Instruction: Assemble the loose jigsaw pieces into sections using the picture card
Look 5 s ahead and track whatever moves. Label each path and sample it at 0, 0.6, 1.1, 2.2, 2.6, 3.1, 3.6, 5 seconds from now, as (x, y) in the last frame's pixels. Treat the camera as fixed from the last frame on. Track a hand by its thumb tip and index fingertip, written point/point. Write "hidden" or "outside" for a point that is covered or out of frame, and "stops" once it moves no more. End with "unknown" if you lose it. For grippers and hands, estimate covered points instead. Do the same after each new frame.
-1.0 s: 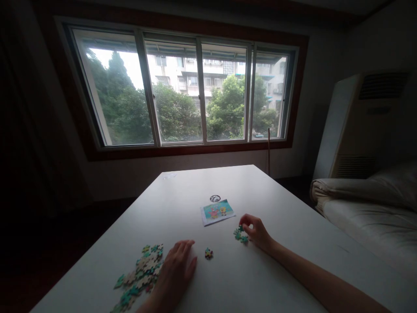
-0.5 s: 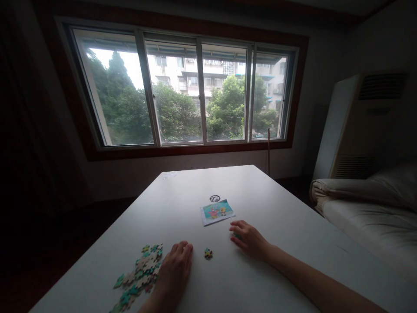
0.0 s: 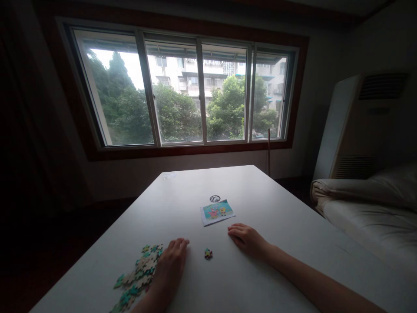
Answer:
left hand: (181, 250)/(189, 244) (168, 242)/(175, 239) (168, 243)/(179, 238) (220, 302)/(229, 299) (216, 291)/(226, 281) (217, 292)/(220, 275) (216, 288)/(217, 282) (213, 276)/(207, 287)
right hand: (234, 238)/(227, 238) (235, 238)/(228, 238) (235, 232)/(229, 231) (215, 292)/(223, 293) (217, 274)/(218, 281) (217, 276)/(218, 284) (215, 285)/(218, 287) (216, 273)/(219, 283)

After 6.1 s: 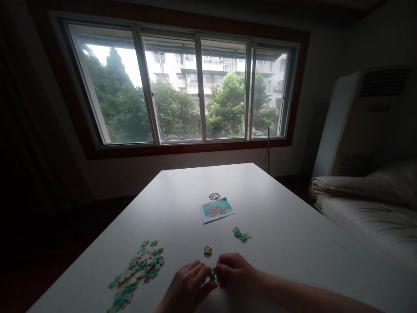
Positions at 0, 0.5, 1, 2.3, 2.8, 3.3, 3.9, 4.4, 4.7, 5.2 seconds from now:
teal jigsaw piece: (214, 274) (213, 271) (198, 250) (197, 253) (203, 250) stops
left hand: (217, 282)/(210, 283) (213, 276)/(208, 281) (197, 254)/(195, 263) (188, 252)/(195, 249) (190, 257)/(204, 242) (172, 245)/(174, 229) (168, 243)/(176, 238) (168, 244)/(178, 239) (148, 243)/(156, 239) (141, 253)/(145, 254)

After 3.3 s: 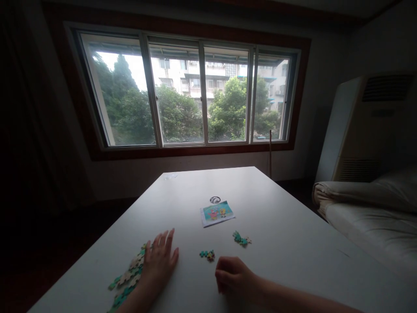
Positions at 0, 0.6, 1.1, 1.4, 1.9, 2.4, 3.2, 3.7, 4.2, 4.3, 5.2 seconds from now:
teal-green jigsaw piece: hidden hidden hidden hidden hidden hidden (160, 256) (182, 265) (210, 276) stops
left hand: (172, 248)/(174, 232) (168, 246)/(177, 241) (169, 247)/(178, 242) (148, 245)/(156, 242) (141, 255)/(146, 257) (145, 247)/(147, 251) (155, 261)/(162, 257) (162, 252)/(165, 254) (209, 272)/(204, 273) (209, 275)/(204, 275) (213, 285)/(206, 281)

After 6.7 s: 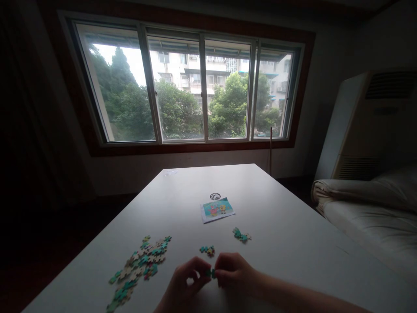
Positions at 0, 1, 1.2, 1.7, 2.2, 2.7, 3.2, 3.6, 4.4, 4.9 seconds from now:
teal-green jigsaw piece: (213, 273) (213, 270) (197, 257) (201, 260) (207, 260) stops
left hand: (210, 277)/(209, 276) (209, 276)/(207, 275) (199, 261)/(196, 262) (196, 260)/(201, 256) (193, 264)/(207, 246) (174, 243)/(181, 230) (170, 240)/(176, 238) (170, 241)/(176, 238) stops

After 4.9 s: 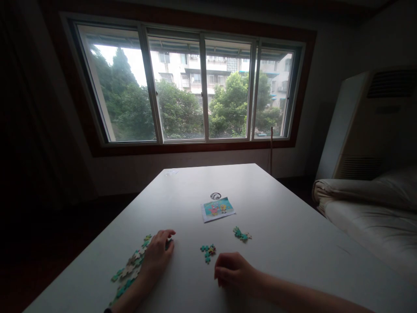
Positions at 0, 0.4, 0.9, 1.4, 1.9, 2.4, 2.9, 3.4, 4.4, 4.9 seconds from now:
green jigsaw piece: (168, 243) (176, 249) (190, 260) (210, 277) stops
left hand: (170, 241)/(175, 235) (170, 240)/(176, 236) (184, 247)/(191, 242) (205, 294)/(217, 291) (210, 290)/(217, 283) (213, 284)/(213, 275) (214, 289)/(211, 279) (215, 287)/(212, 280) (215, 286)/(214, 277) (213, 284)/(215, 275)

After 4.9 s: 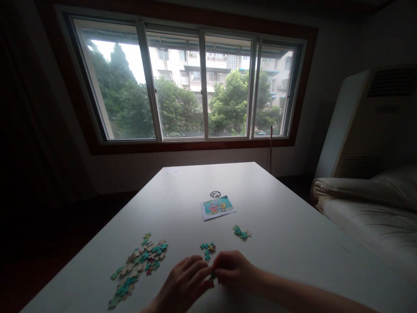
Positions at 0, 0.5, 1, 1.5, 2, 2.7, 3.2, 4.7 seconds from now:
left hand: (213, 282)/(215, 273) (211, 278)/(212, 276) (211, 277)/(212, 270) (210, 275)/(211, 276) (209, 275)/(209, 278) (211, 280)/(209, 286) (213, 284)/(214, 274) (209, 226)/(211, 225)
right hand: (213, 275)/(213, 275) (212, 279)/(215, 278) (213, 277)/(218, 275) (214, 274)/(218, 274) (215, 269)/(219, 273) (214, 267)/(219, 271) (213, 269)/(217, 274) (199, 291)/(188, 287)

